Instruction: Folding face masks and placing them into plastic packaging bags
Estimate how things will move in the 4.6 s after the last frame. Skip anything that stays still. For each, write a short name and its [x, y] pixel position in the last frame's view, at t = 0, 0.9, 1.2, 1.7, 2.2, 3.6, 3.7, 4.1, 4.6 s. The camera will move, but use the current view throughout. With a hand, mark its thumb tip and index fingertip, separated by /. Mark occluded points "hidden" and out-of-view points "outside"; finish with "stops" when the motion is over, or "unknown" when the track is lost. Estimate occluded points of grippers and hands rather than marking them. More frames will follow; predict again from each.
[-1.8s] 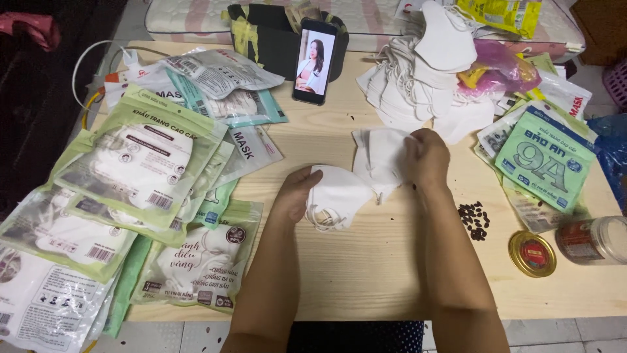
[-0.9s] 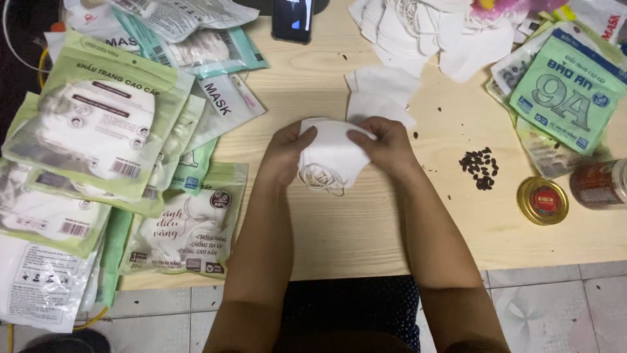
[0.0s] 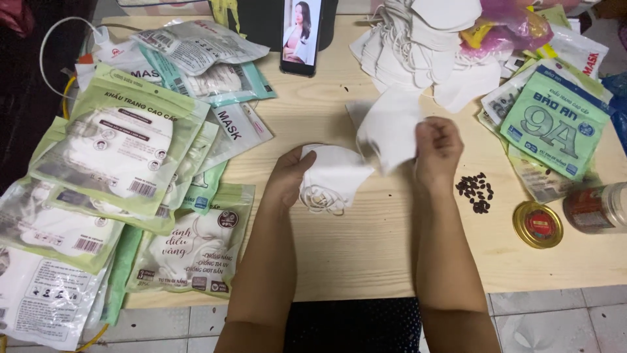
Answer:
stack of white folded masks: [333, 176] [336, 175] [334, 176] [335, 178] [333, 178] [325, 175] [319, 179] [332, 177] [335, 178]
white face mask: hidden [385, 117] [385, 117] [380, 133] [375, 133] [376, 142] [355, 166] [338, 173] hidden
white face mask: hidden hidden hidden hidden hidden hidden [379, 124] [379, 124] [371, 137]
right hand: [420, 127]/[421, 124] [375, 142]/[379, 131] [371, 147]/[380, 138] [377, 146]/[400, 121] [382, 145]/[385, 139] [402, 133]/[401, 128] [374, 143]/[372, 138] [354, 152]/[353, 148] [384, 140]/[388, 145]

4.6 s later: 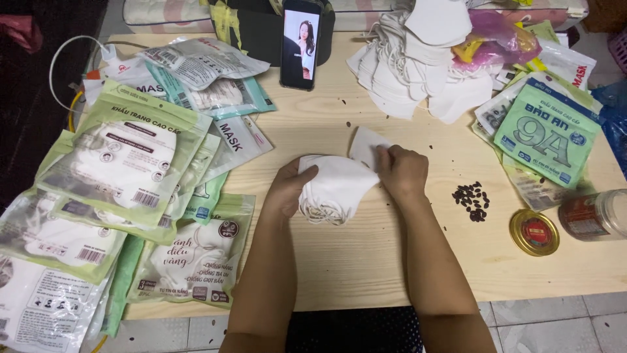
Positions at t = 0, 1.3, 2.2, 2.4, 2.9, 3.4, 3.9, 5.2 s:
stack of white folded masks: [335, 187] [333, 183] [296, 152] [295, 152] [295, 150] [309, 154] [309, 169] [329, 177]
left hand: [319, 166]/[319, 157] [316, 161]/[318, 154] [274, 147]/[276, 133] [270, 148]/[273, 135] [271, 147]/[273, 135] [287, 155]/[292, 138] [290, 161]/[292, 148] [314, 163]/[311, 155]
right hand: [382, 150]/[387, 155] [344, 172]/[351, 173] [354, 147]/[379, 126] [327, 133]/[356, 105] [326, 171]/[325, 144] [446, 337]/[440, 317] [393, 242]/[432, 211] [503, 157]/[519, 156]

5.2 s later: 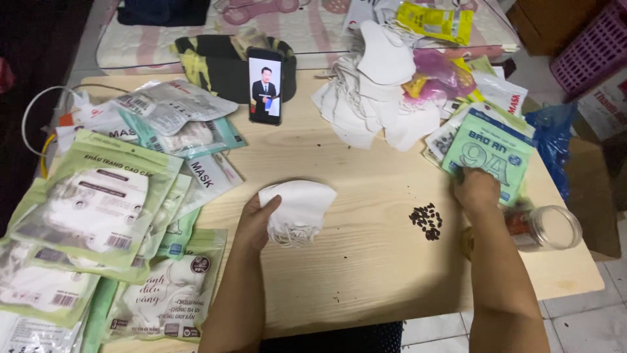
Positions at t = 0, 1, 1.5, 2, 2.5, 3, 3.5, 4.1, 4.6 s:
stack of white folded masks: [297, 209] [255, 221] [320, 261] [372, 279] [420, 276] [436, 275] [432, 273] stops
green Bao An 9A bag: [488, 155] [327, 221] [327, 221] [327, 221] [324, 222] [313, 213] [315, 214] [314, 214] [300, 200]
left hand: [282, 197]/[279, 189] [230, 213]/[226, 203] [314, 256]/[308, 239] [366, 274]/[368, 257] [374, 203]/[361, 182] [353, 221]/[352, 214] [353, 222]/[344, 206] [361, 220]/[355, 195] [334, 218]/[334, 198]
right hand: [452, 180]/[466, 179] [311, 226]/[306, 210] [345, 251]/[360, 219] [383, 274]/[387, 246] [440, 273]/[450, 263] [457, 276]/[470, 267] [449, 277]/[464, 269] stops

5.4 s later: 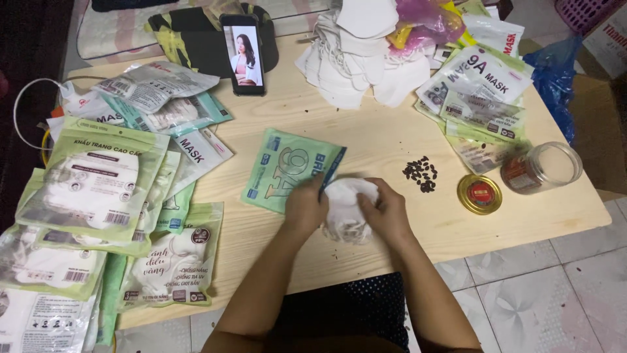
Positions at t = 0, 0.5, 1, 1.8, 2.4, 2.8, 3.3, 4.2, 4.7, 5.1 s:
green Bao An 9A bag: [292, 173] [300, 169] [299, 207] [148, 207] [86, 137] [77, 127] [77, 127] [77, 127] [77, 127] [180, 169]
small bunch of white masks: [367, 15] [367, 15] [367, 15] [367, 15] [367, 15] [367, 15] [363, 4] [365, 69] [335, 160] [335, 161]
left hand: [325, 193]/[322, 175] [334, 201]/[335, 173] [355, 224]/[366, 206] [152, 204]/[92, 202] [95, 161]/[15, 164] [262, 168]/[246, 149] [232, 161]/[215, 145] [231, 192]/[217, 177] [186, 237]/[172, 226] [162, 274]/[122, 265]
right hand: [361, 197]/[363, 180] [344, 190]/[346, 185] [352, 193]/[347, 187] [330, 190]/[326, 188] [341, 186]/[340, 184] [362, 87]/[356, 78] [382, 21]/outside [390, 63]/[394, 43] [298, 169]/[293, 145] [234, 173]/[253, 134]

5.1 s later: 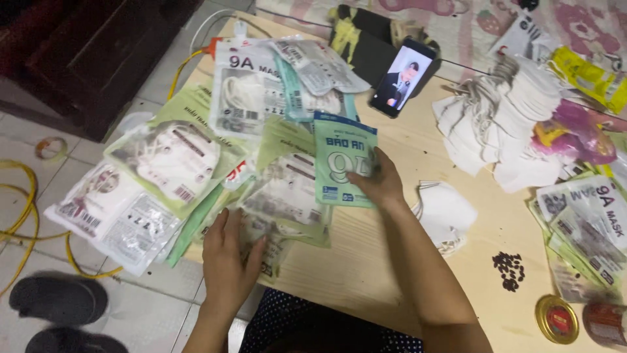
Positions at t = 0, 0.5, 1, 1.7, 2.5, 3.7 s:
green Bao An 9A bag: [346, 160] [300, 179] [202, 208] [206, 155] [198, 162] [198, 162]
light green clear mask pack: [292, 183] [249, 187] [267, 182] [260, 211] stops
left hand: [263, 235]/[239, 210] [248, 228]/[231, 218] [181, 220]/[140, 210] [205, 173]/[160, 156] [399, 214]/[401, 209] [420, 217]/[421, 215]
right hand: [347, 176]/[376, 149] [304, 217]/[321, 180] [235, 219]/[232, 179] [428, 228]/[425, 220] [418, 110]/[417, 65] [498, 261]/[500, 261]

